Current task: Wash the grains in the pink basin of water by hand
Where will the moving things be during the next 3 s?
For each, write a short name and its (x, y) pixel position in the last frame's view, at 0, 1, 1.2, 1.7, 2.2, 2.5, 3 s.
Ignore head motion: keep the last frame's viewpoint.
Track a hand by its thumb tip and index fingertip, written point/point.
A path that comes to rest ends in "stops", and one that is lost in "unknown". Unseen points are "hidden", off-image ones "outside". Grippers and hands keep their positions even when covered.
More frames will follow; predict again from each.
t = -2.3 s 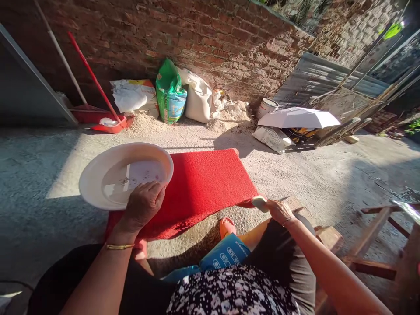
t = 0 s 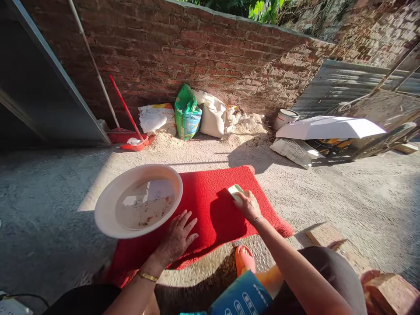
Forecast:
pale green scrub brush: (237, 194) (266, 181) (212, 172) (195, 168) (253, 162) (206, 171) (248, 172)
right hand: (235, 202)/(236, 195) (258, 183)/(261, 183) (211, 176)/(212, 174) (197, 171)/(196, 171) (249, 162)/(250, 163) (203, 179)/(206, 175) (246, 178)/(248, 175)

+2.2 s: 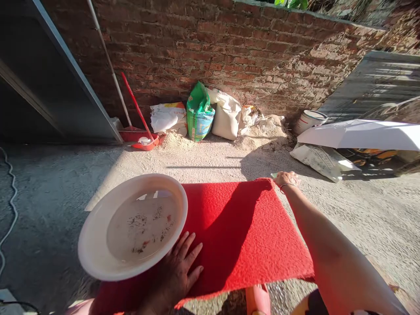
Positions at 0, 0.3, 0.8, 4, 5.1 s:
pale green scrub brush: (276, 177) (217, 184) (269, 188) (251, 278) hidden
left hand: (197, 264)/(203, 245) (197, 263)/(202, 244) (197, 261)/(202, 244) (200, 259)/(202, 243) (199, 266)/(201, 254)
right hand: (270, 176)/(272, 177) (214, 193)/(217, 188) (266, 196)/(268, 192) (254, 301)/(254, 278) unknown

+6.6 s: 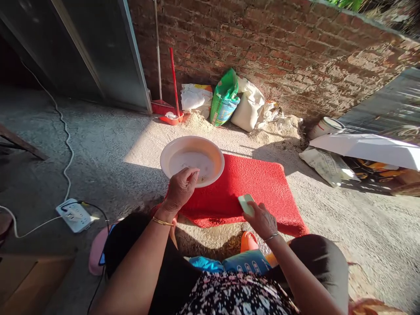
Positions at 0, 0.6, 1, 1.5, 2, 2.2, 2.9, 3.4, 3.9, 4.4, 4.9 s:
pale green scrub brush: (247, 205) (226, 184) (298, 204) (224, 178) (298, 194) (236, 172) (291, 181) (220, 154) (221, 160) (223, 166) (307, 194)
left hand: (197, 173)/(200, 172) (205, 176)/(208, 176) (223, 203)/(222, 206) (220, 215)/(224, 194) (219, 215)/(224, 194) (219, 215)/(223, 194) (218, 216)/(224, 195) (219, 217)/(224, 195) (218, 217)/(223, 195) stops
right hand: (242, 213)/(245, 203) (221, 191)/(228, 187) (288, 205)/(298, 208) (222, 185)/(225, 179) (291, 192)/(296, 194) (235, 179)/(237, 174) (284, 181)/(288, 183) (219, 159)/(220, 157) unknown

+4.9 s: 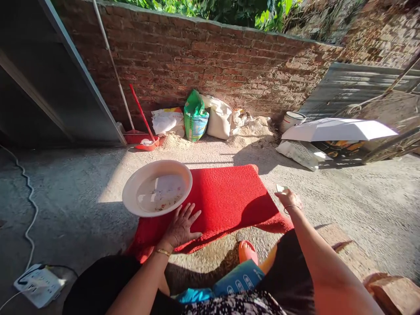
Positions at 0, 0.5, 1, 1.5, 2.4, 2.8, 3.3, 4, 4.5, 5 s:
pale green scrub brush: (280, 190) (228, 222) (272, 212) (246, 201) (209, 212) (272, 195) (221, 204) (256, 193) (227, 193) (265, 189)
right hand: (274, 191)/(280, 192) (231, 235)/(232, 226) (269, 220)/(273, 215) (244, 210)/(247, 203) (214, 223)/(212, 215) (269, 199)/(272, 197) (224, 213)/(224, 206) (254, 200)/(256, 195) (230, 202)/(231, 196) (259, 193)/(266, 194)

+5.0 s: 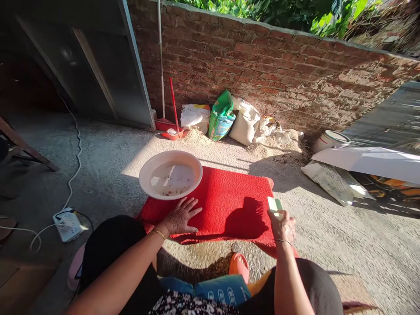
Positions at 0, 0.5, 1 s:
pale green scrub brush: (275, 207) (228, 199) (263, 206)
right hand: (268, 209)/(276, 212) (227, 208)/(232, 203) (257, 214)/(263, 213)

